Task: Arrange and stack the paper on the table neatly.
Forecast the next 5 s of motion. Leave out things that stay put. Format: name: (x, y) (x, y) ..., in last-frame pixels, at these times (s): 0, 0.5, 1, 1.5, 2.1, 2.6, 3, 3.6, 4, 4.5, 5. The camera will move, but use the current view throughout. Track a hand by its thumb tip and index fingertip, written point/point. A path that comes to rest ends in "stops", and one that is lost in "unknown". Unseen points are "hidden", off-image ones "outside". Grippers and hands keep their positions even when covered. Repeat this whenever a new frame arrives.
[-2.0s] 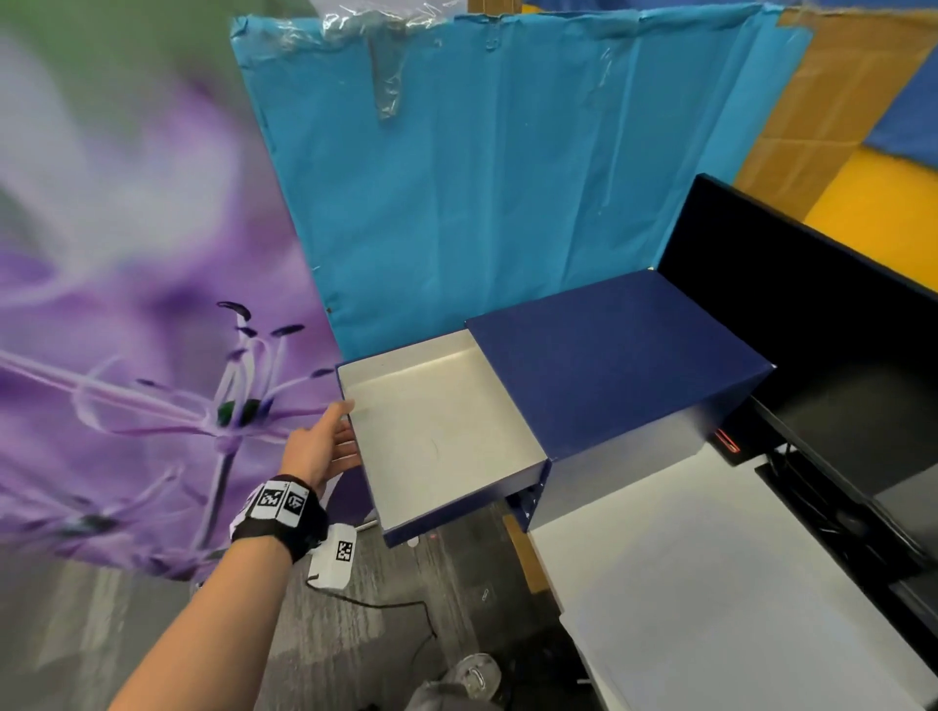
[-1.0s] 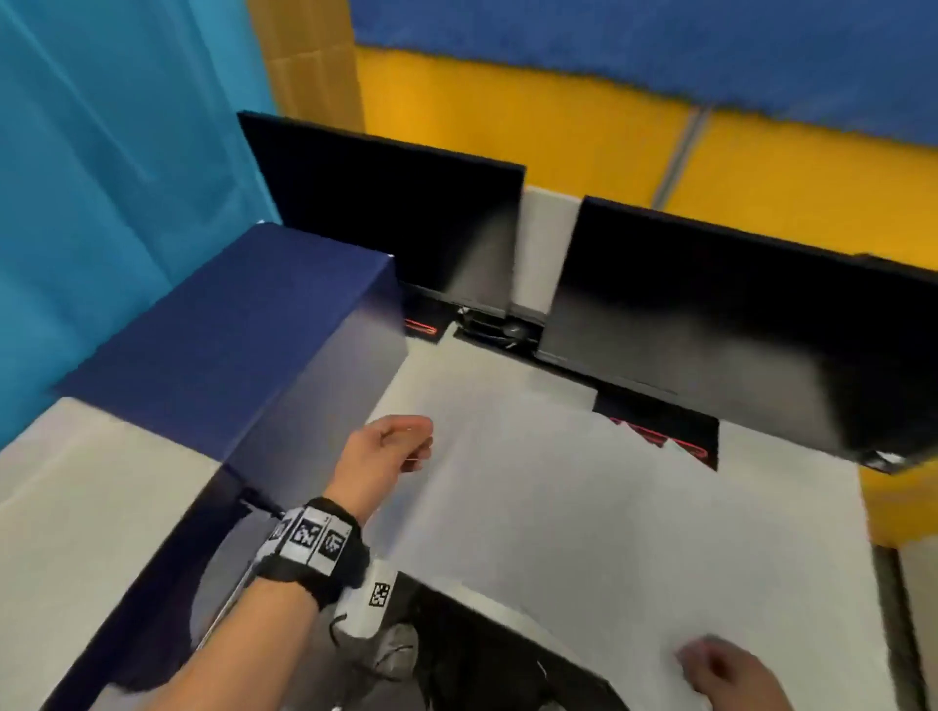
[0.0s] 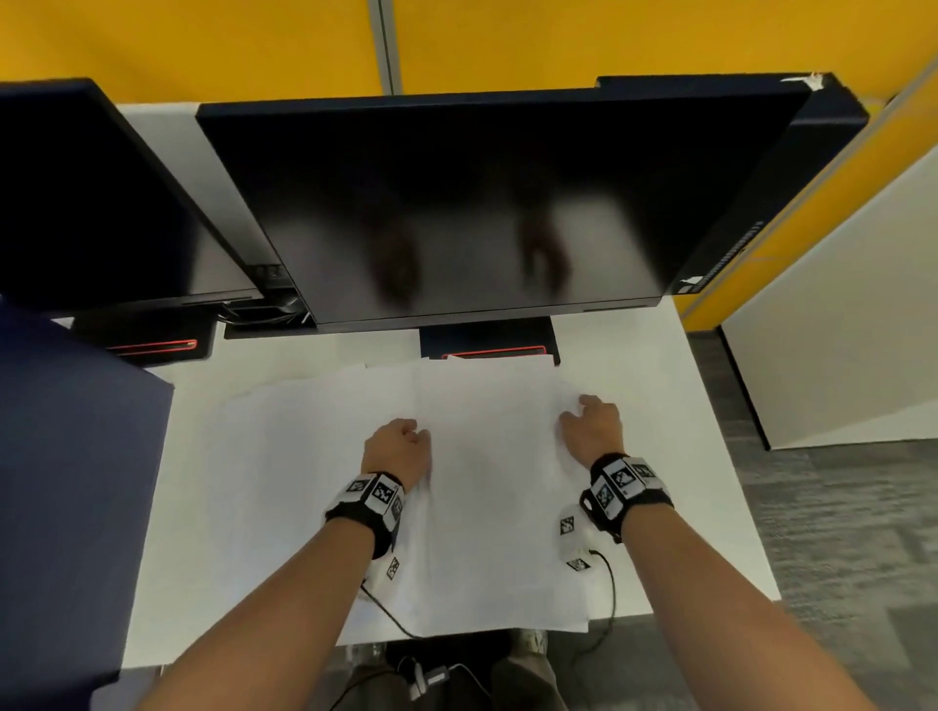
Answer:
stack of white paper sheets: (447, 491) (433, 509) (420, 516) (410, 510) (405, 530) (405, 526) (407, 536) (388, 532) (381, 526) (382, 523) (388, 513)
left hand: (422, 431)/(413, 422) (426, 500)/(414, 501) (349, 486)/(290, 481) (369, 462)/(327, 463) (370, 460)/(328, 465) (378, 467)/(364, 478) (391, 484)/(367, 471) (335, 528)/(333, 523) (304, 475)/(242, 490) (331, 465)/(311, 464) (334, 441)/(313, 434)
right hand: (565, 419)/(583, 407) (566, 508)/(571, 513) (572, 488)/(604, 484) (517, 464)/(552, 446) (506, 477)/(559, 445) (498, 474)/(545, 456) (507, 493)/(543, 480) (516, 509)/(548, 512) (478, 476)/(534, 445) (469, 485)/(523, 441) (478, 449)/(512, 422)

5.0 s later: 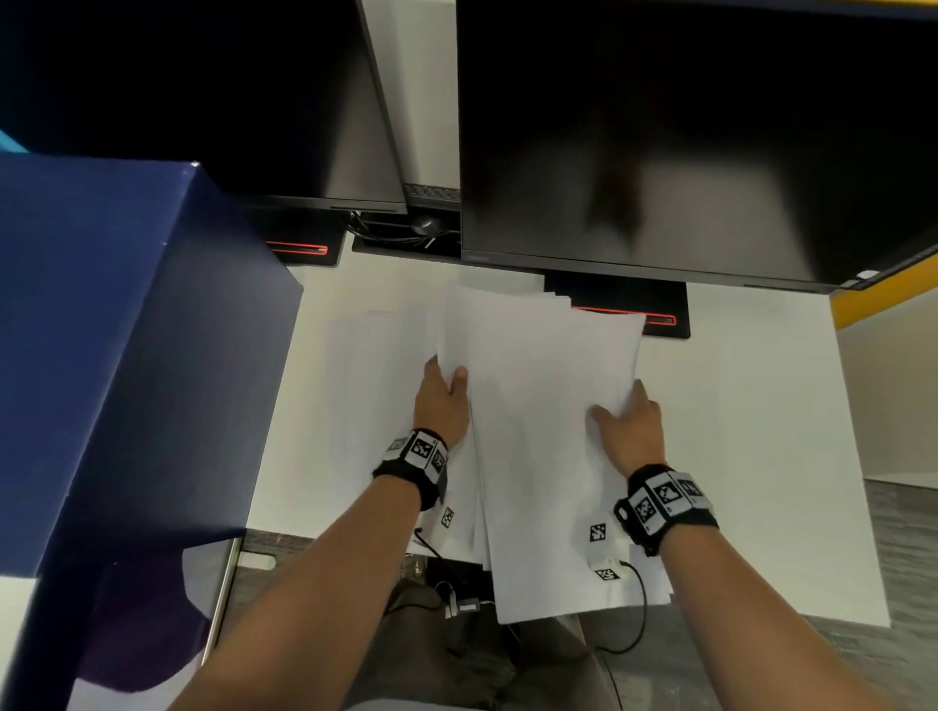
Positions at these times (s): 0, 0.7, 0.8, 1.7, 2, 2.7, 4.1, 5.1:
stack of white paper sheets: (520, 447) (505, 455) (504, 464) (486, 465) (481, 465) (482, 457) (473, 429) (472, 438)
left hand: (459, 368)/(434, 358) (448, 452)/(437, 463) (452, 462)/(444, 480) (393, 397)/(340, 402) (388, 390)/(366, 398) (386, 439)/(378, 442) (402, 373)/(384, 364) (401, 422)/(368, 431)
right hand: (595, 406)/(630, 388) (598, 480)/(616, 476) (580, 490)/(603, 480) (562, 412)/(601, 403) (543, 405)/(582, 386) (555, 452)/(586, 430) (536, 404)/(542, 398) (551, 428)/(572, 437)

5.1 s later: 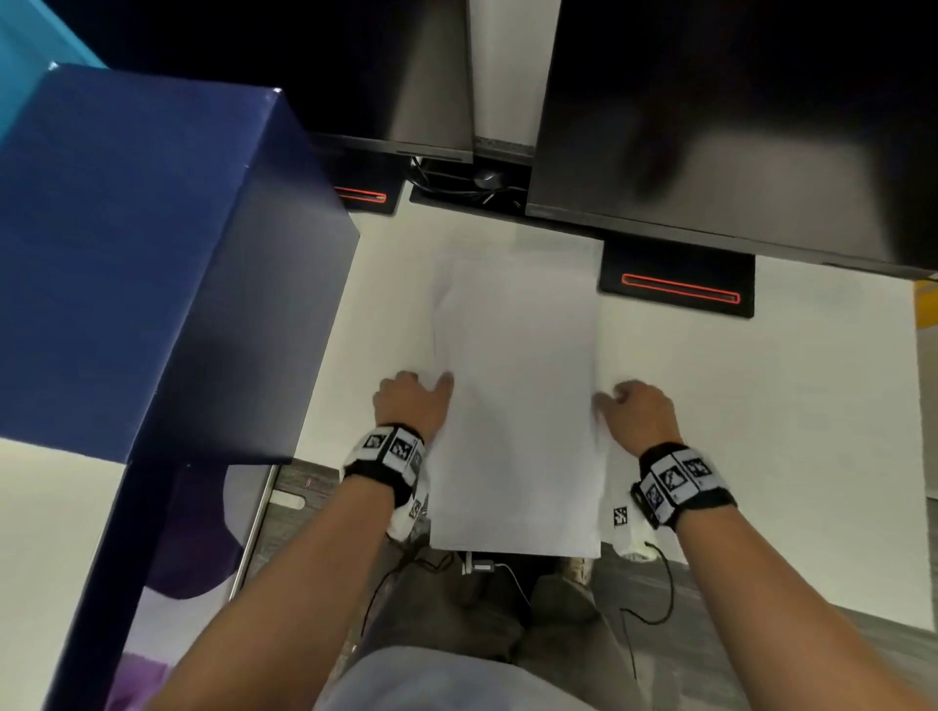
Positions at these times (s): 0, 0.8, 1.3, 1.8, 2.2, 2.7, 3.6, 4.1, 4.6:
stack of white paper sheets: (517, 396) (508, 395) (561, 343) (667, 237) (652, 284) (627, 311) (653, 308) (628, 294) (650, 295)
left hand: (450, 372)/(415, 379) (457, 357)/(451, 353) unknown
right hand: (600, 393)/(618, 405) (543, 371)/(560, 353) unknown

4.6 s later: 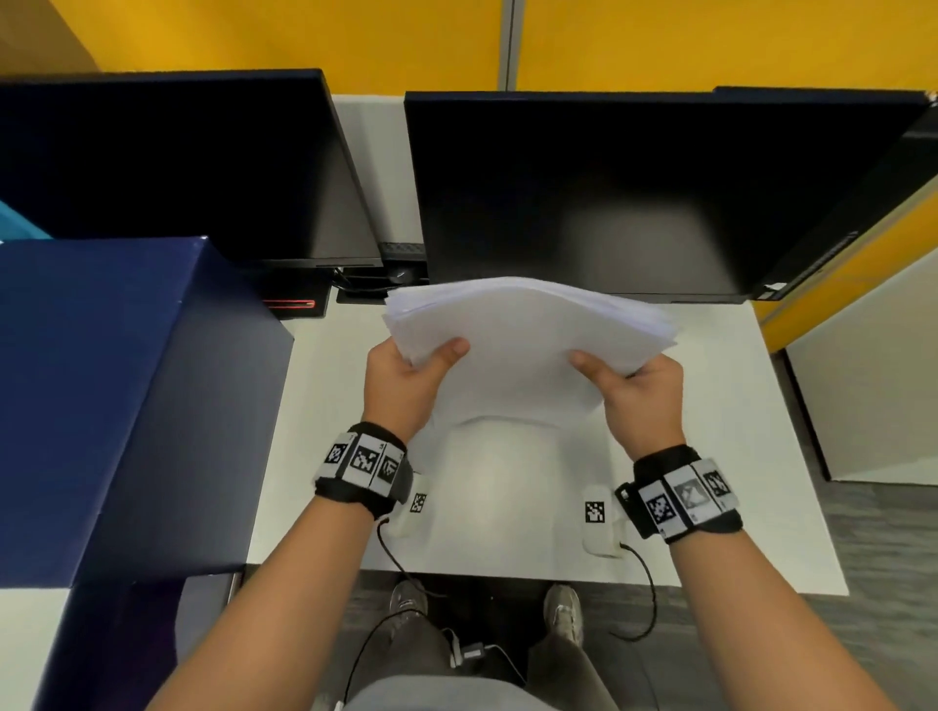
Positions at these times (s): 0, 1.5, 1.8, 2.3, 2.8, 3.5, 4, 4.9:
stack of white paper sheets: (520, 352) (527, 365) (462, 275) (516, 343) (521, 382) (523, 395) (524, 392) (526, 372)
left hand: (459, 347)/(448, 332) (480, 348)/(468, 337) (382, 295)/(386, 291) (403, 356)/(395, 328) (433, 379)/(425, 370) (436, 399)/(424, 386) (404, 346)/(420, 359) (435, 368)/(427, 359)
right hand: (573, 358)/(587, 339) (574, 366)/(586, 351) (589, 385)/(601, 384) (616, 364)/(633, 335) (600, 395)/(603, 386) (601, 401)/(615, 390) (638, 364)/(629, 384) (615, 385)/(627, 369)

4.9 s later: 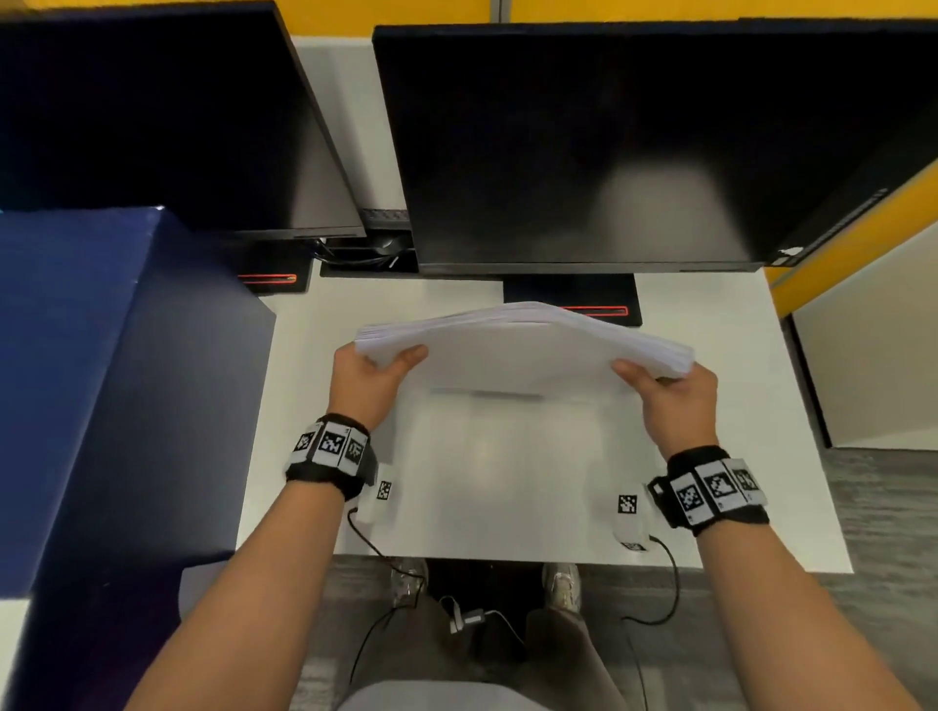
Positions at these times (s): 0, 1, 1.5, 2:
stack of white paper sheets: (520, 352) (519, 377) (508, 339) (531, 295)
left hand: (422, 349)/(413, 339) (390, 328)/(403, 340) (483, 282)/(466, 267) (477, 326)/(444, 278)
right hand: (618, 364)/(631, 347) (648, 343)/(634, 367) (579, 360)/(585, 340) (582, 331)/(591, 314)

